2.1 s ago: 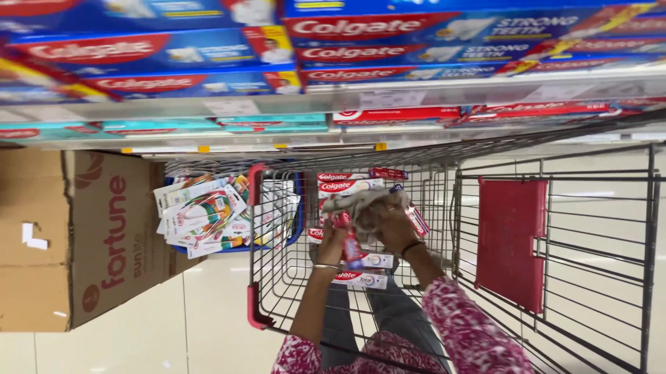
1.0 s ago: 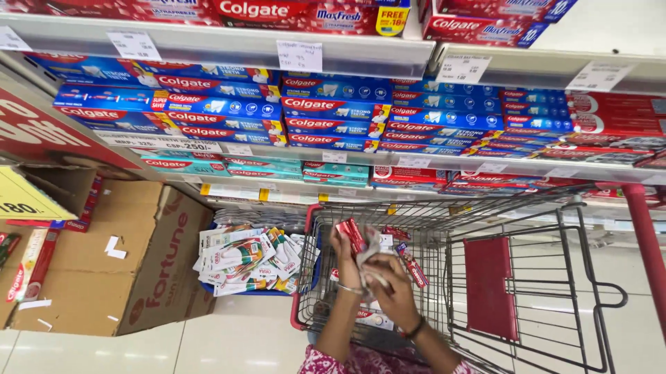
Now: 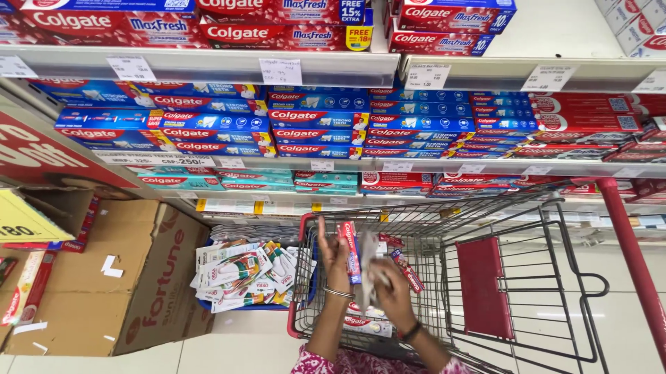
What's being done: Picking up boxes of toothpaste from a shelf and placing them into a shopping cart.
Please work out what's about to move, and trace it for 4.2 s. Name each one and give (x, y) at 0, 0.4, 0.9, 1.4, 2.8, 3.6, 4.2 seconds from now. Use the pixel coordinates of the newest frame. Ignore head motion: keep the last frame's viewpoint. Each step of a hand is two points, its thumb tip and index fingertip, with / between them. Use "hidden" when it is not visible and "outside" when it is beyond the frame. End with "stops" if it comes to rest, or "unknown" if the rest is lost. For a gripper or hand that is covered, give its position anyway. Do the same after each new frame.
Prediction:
grey cleaning cloth: (368, 270) (385, 261) (384, 251) (367, 284) (360, 246) (370, 245) (370, 245)
small red and blue Colgate MaxFresh box: (351, 252) (369, 272) (368, 277) (345, 269) (350, 258) (447, 111) outside
left hand: (342, 239)/(322, 218) (376, 261)/(366, 243) (362, 256)/(367, 243) (329, 257)/(339, 246) (338, 257)/(330, 263) (386, 117)/(384, 113) (415, 9)/outside
right hand: (375, 279)/(372, 265) (387, 265)/(388, 251) (385, 265)/(380, 250) (372, 294)/(370, 278) (374, 258)/(371, 249) (496, 116)/(500, 102) (501, 3)/outside

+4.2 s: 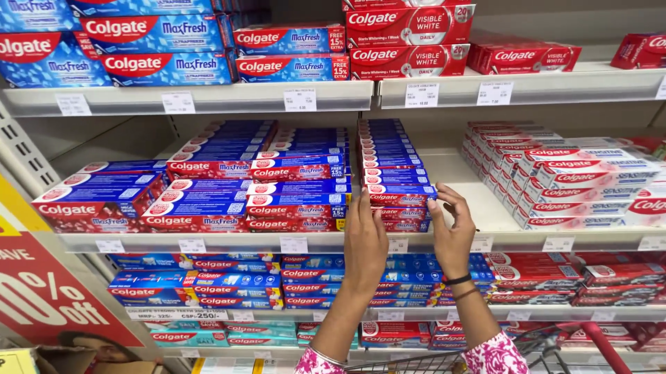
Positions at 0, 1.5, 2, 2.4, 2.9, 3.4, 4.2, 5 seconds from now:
left hand: (378, 210)/(365, 189) (383, 211)/(359, 186) (386, 226)/(371, 202) (401, 362)/(400, 348) outside outside outside outside
right hand: (431, 202)/(436, 193) (427, 201)/(429, 182) (432, 215)/(441, 192) (443, 341)/(437, 331) outside outside outside outside

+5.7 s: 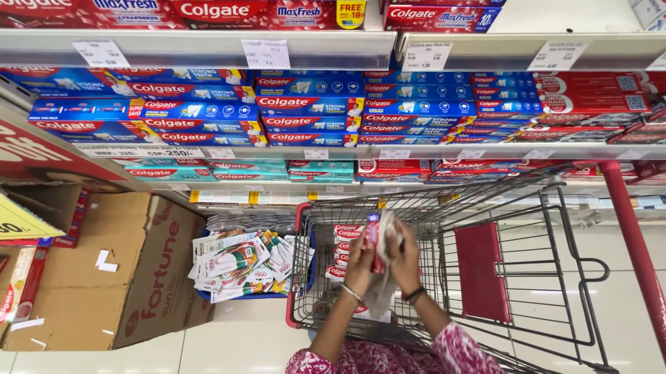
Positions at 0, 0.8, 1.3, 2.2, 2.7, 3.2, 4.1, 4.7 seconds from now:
grey cleaning cloth: (386, 255) (362, 274) (363, 253) (371, 231) (360, 231) (352, 272) stops
small red and blue Colgate MaxFresh box: (373, 241) (347, 231) (343, 238) (348, 248) (346, 243) (359, 228) outside outside
left hand: (370, 245)/(369, 228) (349, 230)/(336, 213) (334, 240)/(333, 228) (337, 237)/(340, 239) (344, 246)/(335, 246) (336, 228)/(340, 229) outside outside
right hand: (387, 237)/(388, 223) (366, 275)/(364, 260) (363, 278)/(359, 258) (375, 226)/(376, 212) (361, 265)/(357, 250) (381, 224)/(382, 214) outside outside

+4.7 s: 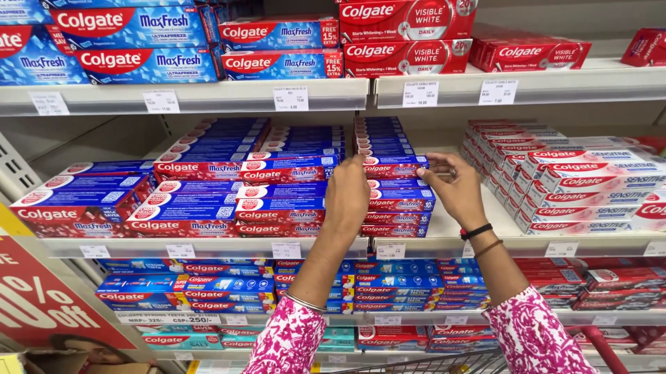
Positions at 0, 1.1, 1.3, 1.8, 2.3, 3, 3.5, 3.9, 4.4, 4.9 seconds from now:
left hand: (358, 173)/(361, 157) outside outside outside outside outside outside outside outside outside
right hand: (419, 174)/(427, 157) outside outside outside outside outside outside outside outside outside

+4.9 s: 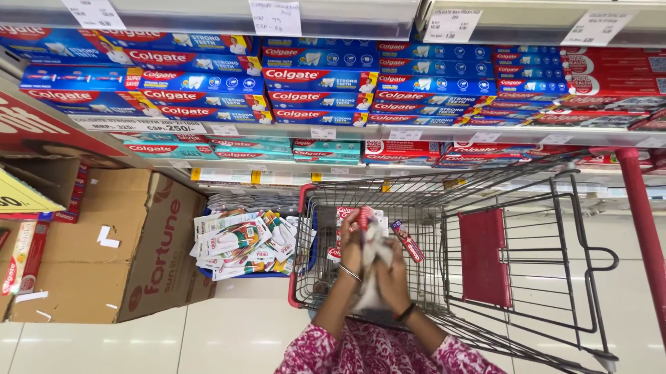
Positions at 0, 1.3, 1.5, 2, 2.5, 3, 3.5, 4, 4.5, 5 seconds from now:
grey cleaning cloth: (374, 260) (369, 256) (394, 266) (371, 209) (366, 208) (369, 239) stops
small red and blue Colgate MaxFresh box: (364, 219) (355, 240) (360, 250) (346, 218) (342, 226) (369, 202) (557, 2) outside outside outside
left hand: (356, 225)/(357, 215) (352, 244)/(359, 237) (353, 244)/(358, 232) (345, 217)/(330, 196) (340, 228)/(326, 223) (346, 206)/(337, 201) (442, 35)/outside outside outside outside
right hand: (385, 253)/(389, 233) (367, 280)/(374, 256) (388, 268)/(388, 257) (374, 218)/(379, 197) (356, 241)/(359, 218) (393, 211)/(395, 190) (562, 29)/outside outside outside outside

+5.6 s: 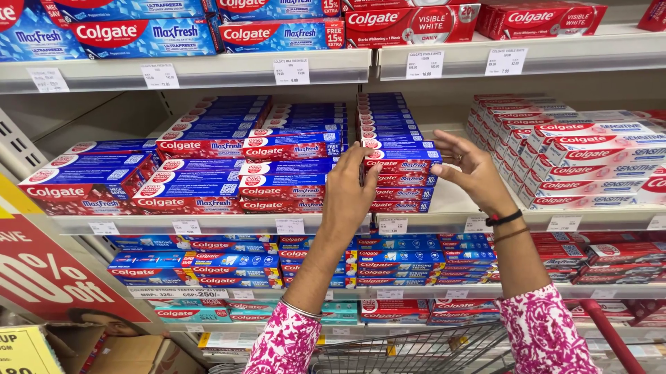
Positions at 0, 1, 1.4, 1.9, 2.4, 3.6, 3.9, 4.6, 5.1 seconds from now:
grey cleaning cloth: outside outside outside outside outside (439, 360) (436, 354) (426, 367) (422, 373)
left hand: (379, 164)/(371, 150) (382, 168)/(371, 149) (368, 305)/(368, 298) outside outside outside outside outside outside
right hand: (435, 169)/(434, 135) (435, 170)/(446, 134) (431, 305)/(429, 291) outside outside outside outside outside/(415, 360) (430, 368)/(443, 357)

